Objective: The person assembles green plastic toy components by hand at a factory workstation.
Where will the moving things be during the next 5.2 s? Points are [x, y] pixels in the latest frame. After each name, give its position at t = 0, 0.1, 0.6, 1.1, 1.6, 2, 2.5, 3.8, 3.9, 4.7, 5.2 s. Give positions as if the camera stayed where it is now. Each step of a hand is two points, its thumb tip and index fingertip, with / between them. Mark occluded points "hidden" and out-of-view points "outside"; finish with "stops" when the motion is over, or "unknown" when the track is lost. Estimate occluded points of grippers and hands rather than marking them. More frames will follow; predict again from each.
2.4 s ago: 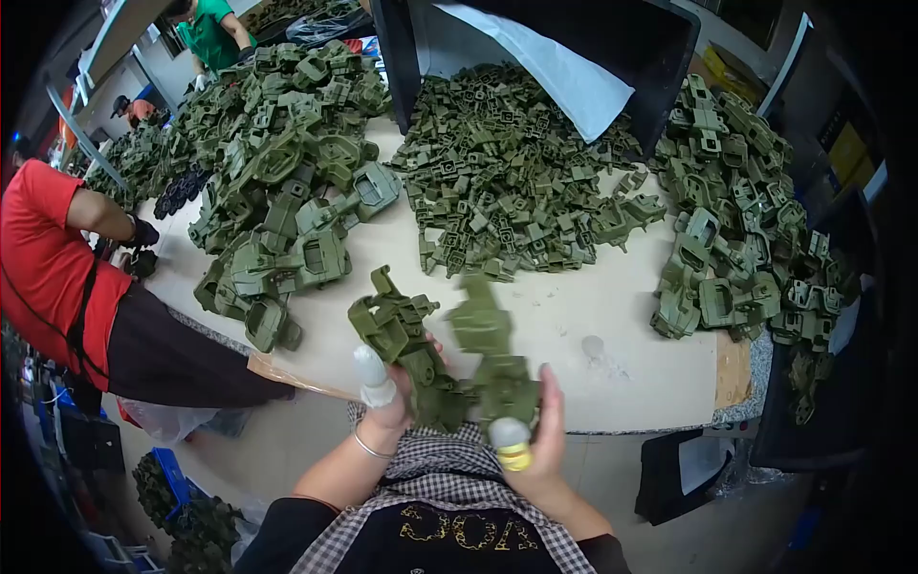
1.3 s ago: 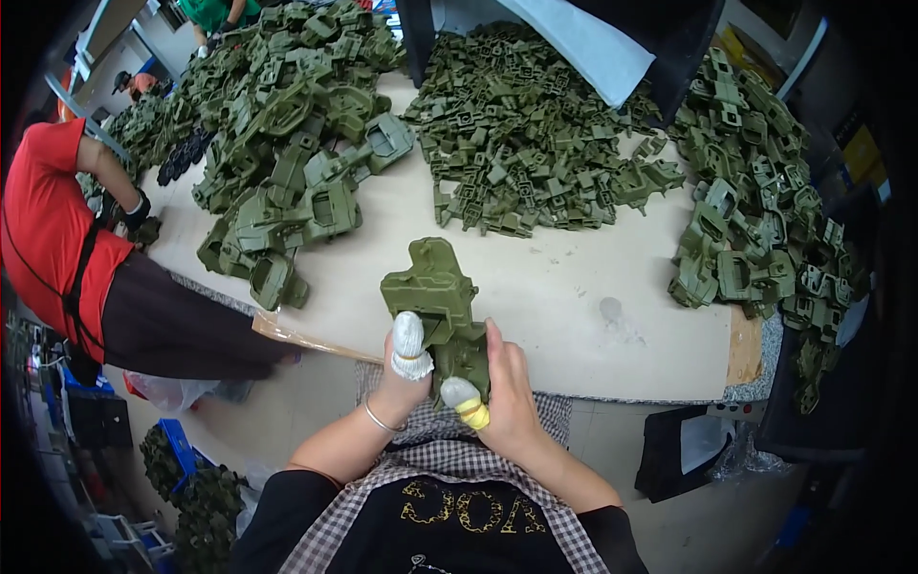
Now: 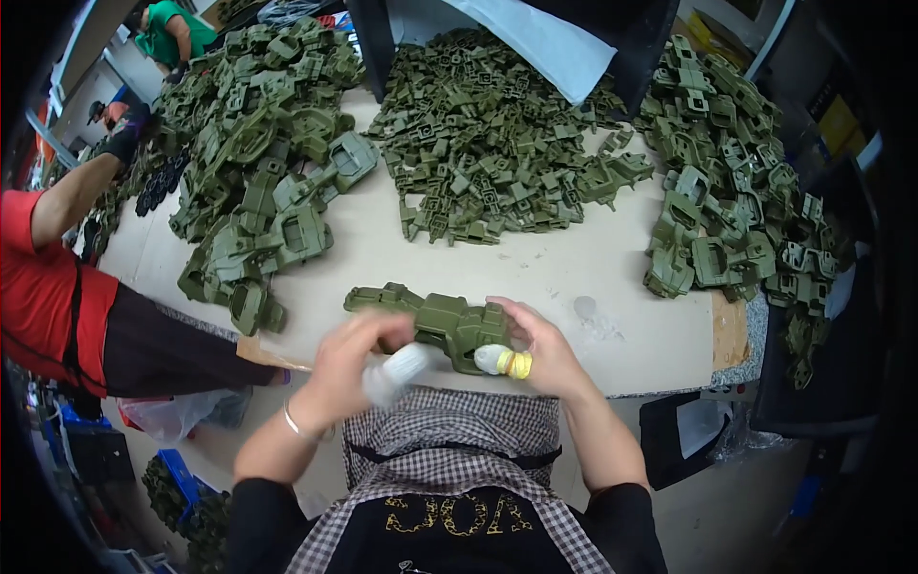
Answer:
green toy vehicle body half: [430, 339] [452, 345] [439, 341] [469, 318] [469, 319] [429, 280] hidden hidden hidden hidden hidden
green toy vehicle body half: [435, 316] [456, 319] [456, 315] [468, 296] [467, 295] [428, 257] hidden hidden hidden hidden hidden
green toy vehicle body half: [660, 261] [660, 261] [660, 261] [660, 261] [660, 261] [660, 261] [660, 261] [478, 365] [437, 363] [416, 371] [454, 426]
green toy vehicle body half: [677, 264] [677, 264] [677, 264] [677, 264] [677, 264] [677, 264] [677, 264] [507, 361] [553, 324] [647, 264] [647, 264]
small green plastic insert: hidden hidden hidden hidden hidden hidden hidden hidden hidden [462, 333] [476, 411]
left hand: [423, 362]/[422, 336] [452, 316]/[454, 276] [460, 328]/[471, 302] [423, 316]/[426, 282] [427, 324]/[426, 291] [380, 291]/[372, 247] [286, 201]/[278, 172] [477, 384]/[463, 329] [402, 336]/[417, 314] [378, 332]/[437, 354] [431, 415]/[454, 373]
right hand: [485, 360]/[491, 302] [492, 357]/[492, 296] [490, 346]/[489, 291] [452, 330]/[463, 288] [470, 302]/[459, 276] [480, 337]/[489, 274] [650, 277]/[684, 253] [492, 368]/[511, 312] [537, 329]/[567, 286] [491, 350]/[486, 332] [492, 418]/[486, 400]

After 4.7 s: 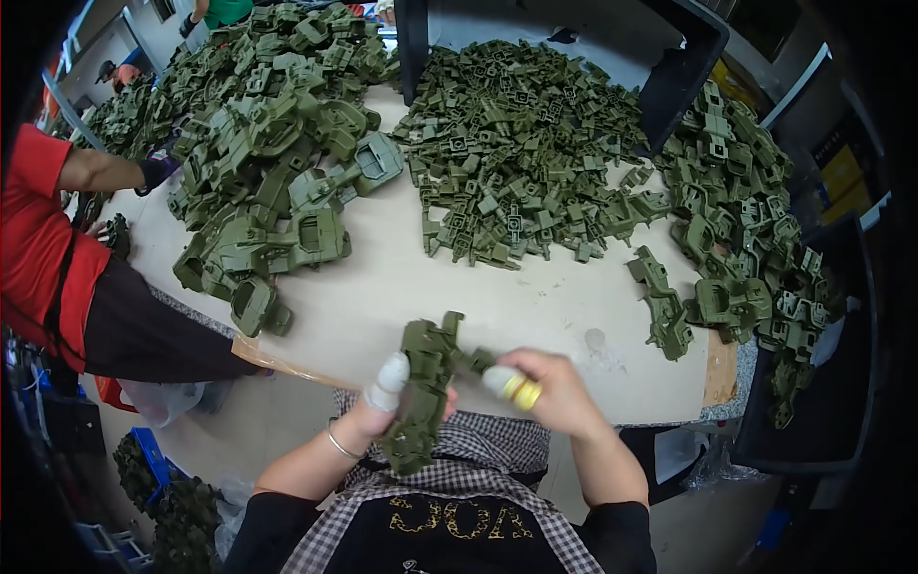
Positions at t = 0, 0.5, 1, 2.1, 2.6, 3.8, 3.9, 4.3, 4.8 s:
green toy vehicle body half: [423, 392] [456, 444] [478, 463] [421, 340] [408, 321] [497, 357] [481, 349] [385, 364] [426, 350]
green toy vehicle body half: [661, 303] [661, 303] [661, 303] [661, 303] [661, 303] [661, 303] [661, 303] [661, 303] [565, 349]
small green plastic insert: [479, 360] [481, 435] [495, 449] [453, 316] [439, 276] hidden hidden [408, 323] [447, 304]
small green plastic insert: hidden hidden hidden [523, 300] [438, 382] [473, 400] [467, 395] [421, 420] [476, 401]
left hand: [393, 352]/[447, 376] [440, 439]/[462, 396] [462, 485]/[458, 470] [380, 362]/[418, 369] [367, 374]/[403, 352] [419, 396]/[435, 350] [394, 388]/[429, 347] [351, 356]/[408, 338] [382, 343]/[436, 322]
right hand: [507, 380]/[503, 362] [496, 442]/[492, 425] [497, 453]/[493, 438] [511, 323]/[522, 305] [463, 399]/[462, 380] [445, 404]/[453, 381] [449, 403]/[457, 388] [648, 344]/[677, 317] [541, 410]/[587, 365]

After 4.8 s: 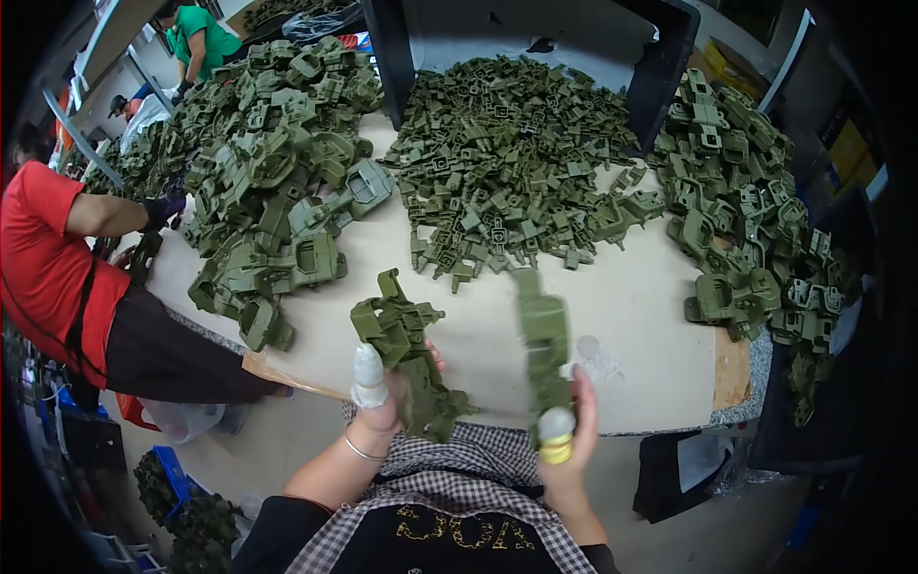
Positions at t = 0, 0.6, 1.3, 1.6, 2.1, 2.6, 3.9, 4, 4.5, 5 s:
green toy vehicle body half: [412, 359] [402, 386] [403, 364] [403, 351] [404, 362] [440, 376] [464, 359] [464, 359] [407, 329] hidden
green toy vehicle body half: [545, 352] [427, 378] [432, 362] [428, 345] [413, 341] [466, 355] [457, 336] [457, 337] [410, 305] hidden
left hand: [363, 350]/[420, 331] [382, 389]/[417, 344] [422, 358]/[428, 335] [409, 347]/[423, 326] [414, 383]/[427, 362] [468, 372]/[477, 337] [424, 366]/[426, 333] [423, 362]/[423, 329] [372, 331]/[370, 284] [237, 197]/[236, 168]
right hand: [527, 415]/[574, 368] [432, 448]/[475, 382] [441, 421]/[468, 360] [443, 406]/[473, 342] [463, 401]/[478, 346] [488, 391]/[495, 330] [462, 347]/[450, 312] [461, 349]/[450, 323] [469, 384]/[470, 314] [694, 320]/[722, 293]

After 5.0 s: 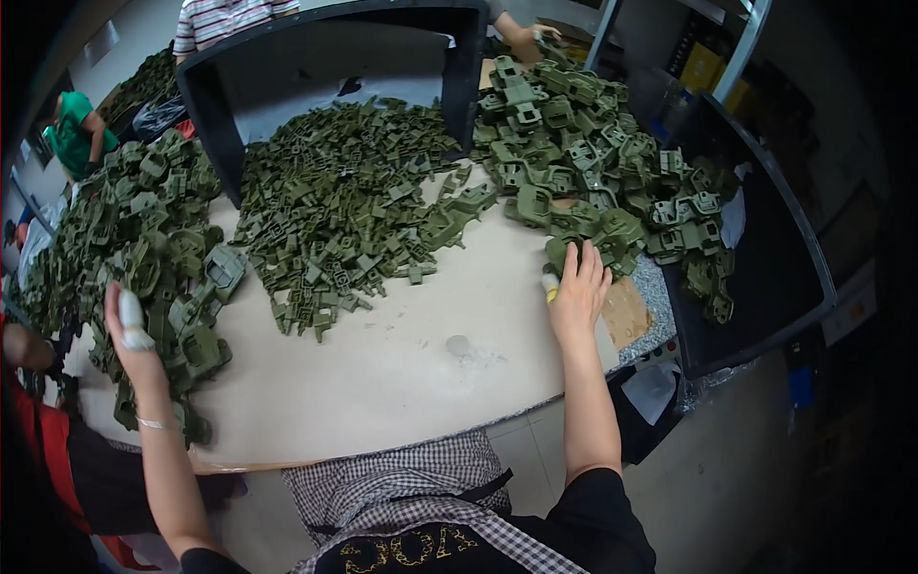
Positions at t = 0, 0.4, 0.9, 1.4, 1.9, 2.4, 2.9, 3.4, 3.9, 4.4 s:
green toy vehicle body half: [591, 258] [486, 276] [350, 468] [341, 452] [353, 480] [332, 456] [390, 477] [401, 486] [348, 411] [267, 410]
green toy vehicle body half: [594, 241] [497, 285] [364, 449] [371, 434] [515, 283] stops
small green plastic insert: hidden hidden hidden hidden [421, 272] [368, 417] [445, 438] [454, 428] [407, 343] hidden
left hand: [120, 315]/[111, 288] [369, 410]/[362, 364] [307, 435]/[319, 408] [301, 433]/[311, 412] [315, 455]/[370, 437] [319, 432]/[350, 419] [412, 490]/[378, 437] [414, 485]/[411, 473] [365, 441]/[360, 406] [277, 413]/[306, 406]
right hand: [557, 279]/[573, 244] [465, 344]/[478, 310] [352, 460]/[352, 390] [384, 412]/[392, 373] [429, 287]/[426, 264] [400, 429]/[380, 415] [456, 461]/[436, 440] [449, 450]/[427, 423] [406, 352]/[390, 328] [394, 283]/[370, 255]

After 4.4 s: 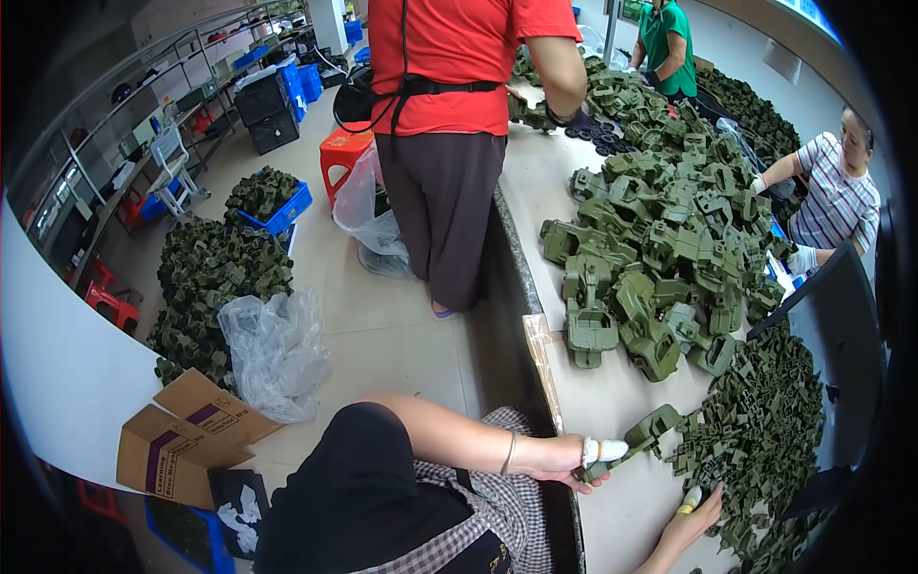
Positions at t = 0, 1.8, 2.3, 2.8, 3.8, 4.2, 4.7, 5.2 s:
green toy vehicle body half: [628, 443] [664, 463] [656, 511] outside [624, 465] [633, 468] [629, 497] [616, 497]
green toy vehicle body half: outside outside outside outside outside [654, 570] [635, 501] [621, 505]
small green plastic insert: hidden [693, 466] [677, 525] outside [654, 467] [668, 459] hidden hidden
small green plastic insert: hidden [634, 530] [604, 536] [589, 542] [581, 505] [604, 517] hidden hidden
left hand: [619, 447]/[617, 465] [647, 449]/[641, 480] [601, 527]/[627, 501] [569, 573]/[622, 535] [629, 435]/[638, 464] [644, 437]/[645, 466] [641, 491]/[652, 478] [629, 496]/[640, 490]
right hand: [696, 507]/[721, 484] [620, 552]/[639, 541] [591, 546]/[609, 529] [567, 537]/[585, 526] outside outside [574, 543]/[647, 546] [562, 538]/[633, 537]

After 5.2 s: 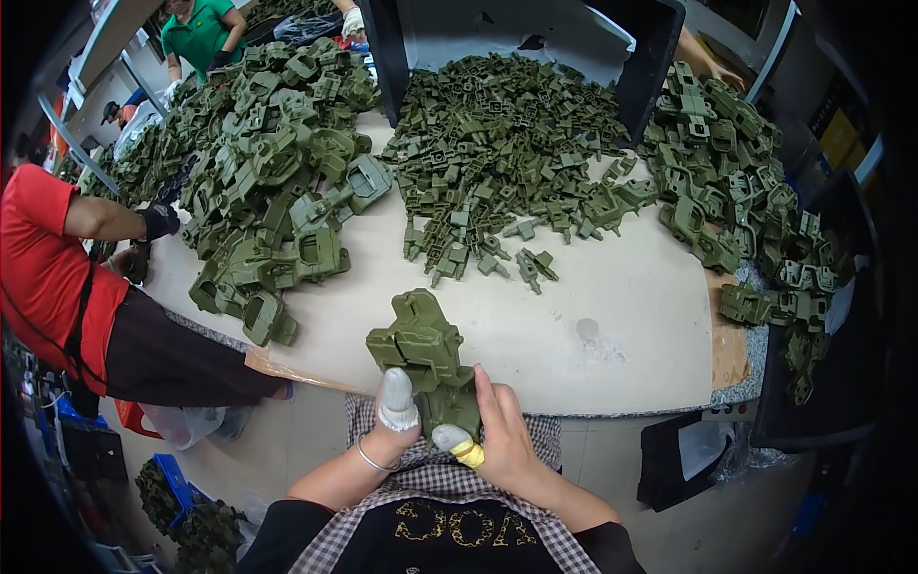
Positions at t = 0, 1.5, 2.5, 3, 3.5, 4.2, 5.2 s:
green toy vehicle body half: [413, 373] [463, 363] [467, 348] [474, 351] [393, 261] hidden hidden
green toy vehicle body half: [440, 362] [469, 339] [469, 323] [476, 329] [403, 241] hidden hidden
green toy vehicle body half: [696, 241] [696, 241] [696, 241] [696, 241] [696, 241] [591, 214] [388, 392]
green toy vehicle body half: [707, 230] [707, 230] [707, 230] [707, 230] [707, 230] [617, 216] [653, 310]
left hand: [397, 373]/[438, 333] [449, 370]/[448, 332] [427, 350]/[433, 312] [436, 364]/[435, 330] [329, 276]/[325, 242] [442, 326]/[432, 270] [344, 333]/[401, 340]
right hand: [447, 435]/[486, 364] [507, 379]/[511, 320] [500, 362]/[523, 303] [475, 336]/[466, 301] [502, 353]/[523, 285] [608, 269]/[621, 253] [615, 286]/[635, 252]

